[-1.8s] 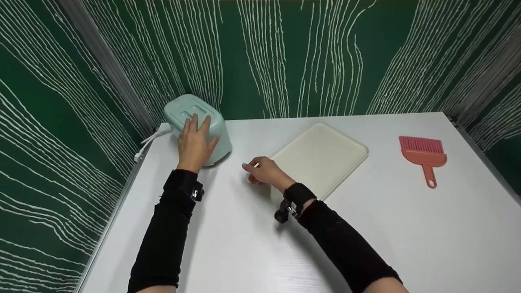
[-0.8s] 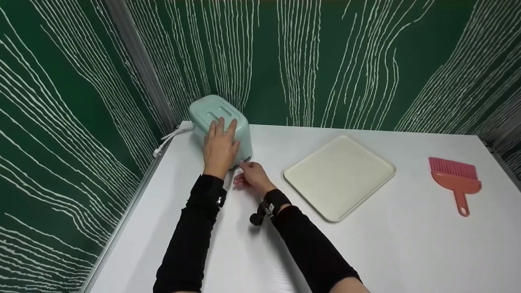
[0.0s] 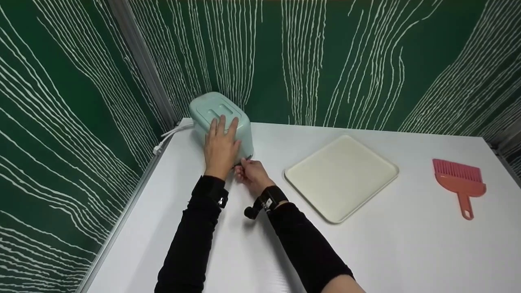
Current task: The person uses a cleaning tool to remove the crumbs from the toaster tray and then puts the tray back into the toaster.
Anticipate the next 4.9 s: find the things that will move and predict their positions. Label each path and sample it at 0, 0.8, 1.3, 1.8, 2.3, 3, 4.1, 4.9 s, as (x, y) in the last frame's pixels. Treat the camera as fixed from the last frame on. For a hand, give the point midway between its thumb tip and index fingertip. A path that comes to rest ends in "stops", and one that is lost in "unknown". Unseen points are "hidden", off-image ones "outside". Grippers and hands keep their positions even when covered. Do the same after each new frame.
metal toaster crumb tray: hidden (247, 161) (247, 162) (246, 162) (244, 165) (245, 166) (249, 171) (254, 174)
right hand: (250, 161) (251, 163) (253, 165) (254, 166) (258, 167) (259, 168) (266, 179) (275, 185)

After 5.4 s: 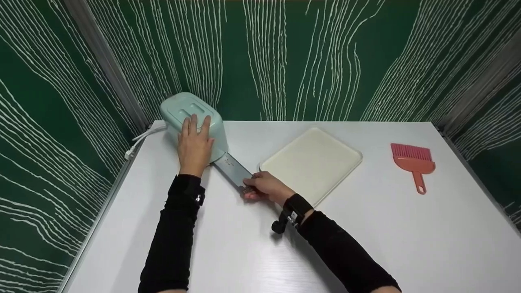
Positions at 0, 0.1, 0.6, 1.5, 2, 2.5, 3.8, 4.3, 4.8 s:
metal toaster crumb tray: (234, 171) (235, 171) (239, 169) (259, 154) (273, 147) (284, 146) (300, 156) (306, 160) (306, 166)
left hand: (222, 126) (221, 126) (222, 126) (230, 126) (263, 144) (296, 157) (313, 165) (317, 171) (315, 177)
right hand: (256, 181) (256, 181) (260, 180) (277, 166) (289, 160) (299, 160) (312, 174) (328, 170) (368, 163)

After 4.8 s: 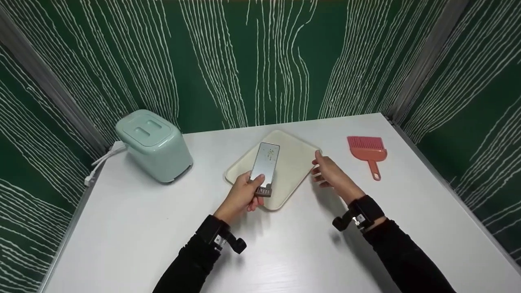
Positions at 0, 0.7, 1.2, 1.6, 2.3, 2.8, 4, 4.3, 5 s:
metal toaster crumb tray: (265, 168) (266, 173) (264, 176) (264, 176) (265, 176) (263, 175) (257, 173) (255, 181) (254, 180)
pink and orange hand brush: (369, 152) (369, 152) (368, 151) (368, 152) (364, 158) (364, 156) (291, 160) (281, 165) (280, 166)
right hand: (324, 157) (372, 151) (384, 161) (384, 165) (375, 173) (382, 168) (316, 170) (305, 174) (303, 176)

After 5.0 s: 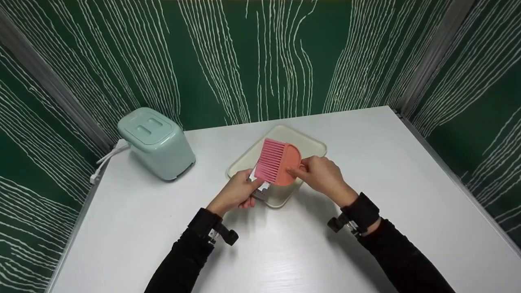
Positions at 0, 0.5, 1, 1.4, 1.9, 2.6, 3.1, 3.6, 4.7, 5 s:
pink and orange hand brush: (282, 164) (284, 160) (285, 158) (286, 157) (291, 155) (296, 152) (299, 151) (304, 149) (288, 166) (288, 166)
right hand: (305, 173) (308, 170) (308, 168) (308, 167) (312, 164) (315, 159) (317, 154) (324, 155) (313, 175) (313, 174)

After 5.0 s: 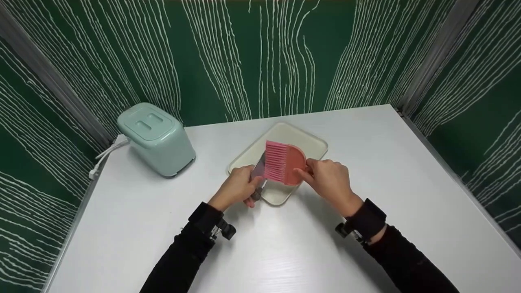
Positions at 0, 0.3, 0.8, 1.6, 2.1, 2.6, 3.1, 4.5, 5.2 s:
metal toaster crumb tray: (260, 169) (262, 169) (264, 168) (266, 169) (267, 170) (266, 169) (266, 165) (269, 162) (270, 161)
pink and orange hand brush: (290, 164) (290, 162) (295, 159) (302, 153) (304, 151) (309, 148) (303, 165) (304, 174) (291, 191)
right hand: (314, 172) (315, 169) (320, 165) (325, 159) (327, 157) (332, 157) (328, 174) (328, 182) (317, 196)

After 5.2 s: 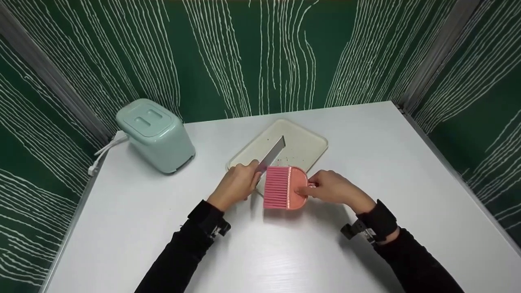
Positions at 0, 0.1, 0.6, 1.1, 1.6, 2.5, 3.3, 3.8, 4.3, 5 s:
pink and orange hand brush: (291, 188) (291, 188) (296, 179) (302, 170) stops
right hand: (317, 193) (317, 193) (321, 185) (327, 177) (329, 177) (328, 177) (324, 180) (329, 179) stops

